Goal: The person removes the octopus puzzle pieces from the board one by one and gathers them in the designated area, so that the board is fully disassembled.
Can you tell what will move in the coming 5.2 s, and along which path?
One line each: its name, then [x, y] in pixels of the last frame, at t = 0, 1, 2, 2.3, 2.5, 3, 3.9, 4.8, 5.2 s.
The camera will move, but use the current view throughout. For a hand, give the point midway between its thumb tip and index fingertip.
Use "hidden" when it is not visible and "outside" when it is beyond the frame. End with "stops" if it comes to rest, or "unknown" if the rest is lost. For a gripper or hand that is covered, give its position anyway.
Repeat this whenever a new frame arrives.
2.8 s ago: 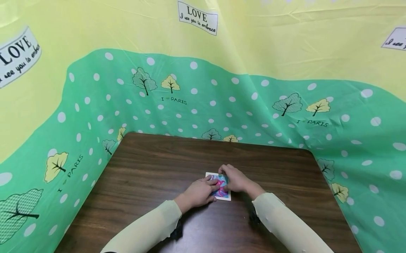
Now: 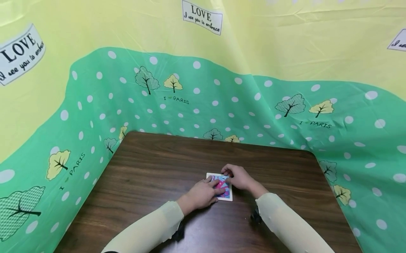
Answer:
blue and pink corner puzzle piece: [226, 179] [227, 179] [251, 179] [263, 181] [267, 182] [270, 184] stops
right hand: [230, 178] [233, 179] [259, 177] [271, 180] [275, 181] [279, 183] [275, 183] [233, 180] [228, 180]

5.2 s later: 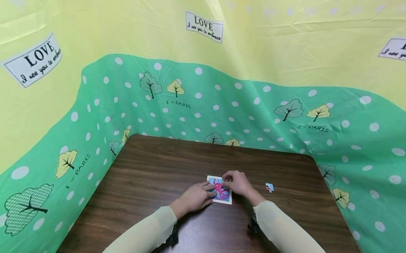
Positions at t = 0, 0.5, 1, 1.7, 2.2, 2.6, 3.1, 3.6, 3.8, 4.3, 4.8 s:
blue and pink edge puzzle piece: [219, 182] [219, 182] [218, 181] [219, 179] [228, 179] [242, 179] [253, 183] [256, 183] stops
right hand: [229, 182] [227, 182] [227, 182] [228, 180] [238, 178] [251, 179] [262, 182] stops

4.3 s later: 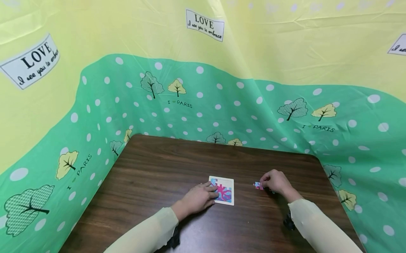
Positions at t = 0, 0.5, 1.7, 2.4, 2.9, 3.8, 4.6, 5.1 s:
light blue corner puzzle piece: [214, 181] [214, 181] [214, 181] [213, 181] [214, 181] [214, 180] [231, 176] [241, 178]
right hand: [269, 185] [267, 184] [222, 182] [221, 182] [220, 181] [222, 179] [238, 174] [249, 177]

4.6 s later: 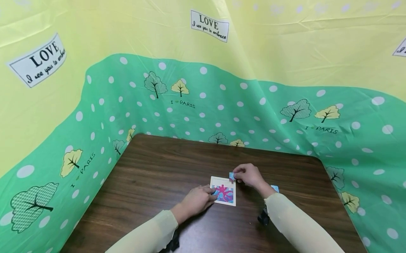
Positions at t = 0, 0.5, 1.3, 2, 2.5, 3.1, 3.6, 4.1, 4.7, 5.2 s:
light blue corner puzzle piece: [233, 176] [243, 179] [246, 183] [246, 183] hidden hidden hidden hidden hidden hidden
right hand: [241, 174] [251, 178] [255, 183] [256, 182] [244, 186] [234, 192] [233, 193] [234, 192] [235, 190] [236, 190]

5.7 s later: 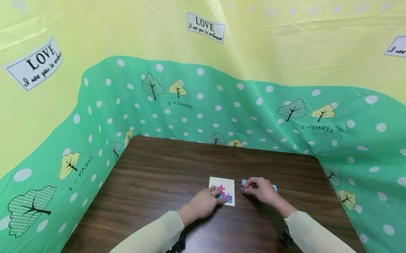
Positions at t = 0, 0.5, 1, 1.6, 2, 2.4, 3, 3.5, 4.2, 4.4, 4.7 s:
pink tentacle puzzle piece: [244, 191] [264, 197] [274, 200] stops
right hand: [252, 191] [273, 196] [281, 199] [281, 199] [281, 200] [280, 198] [255, 187] [235, 188] [228, 190] stops

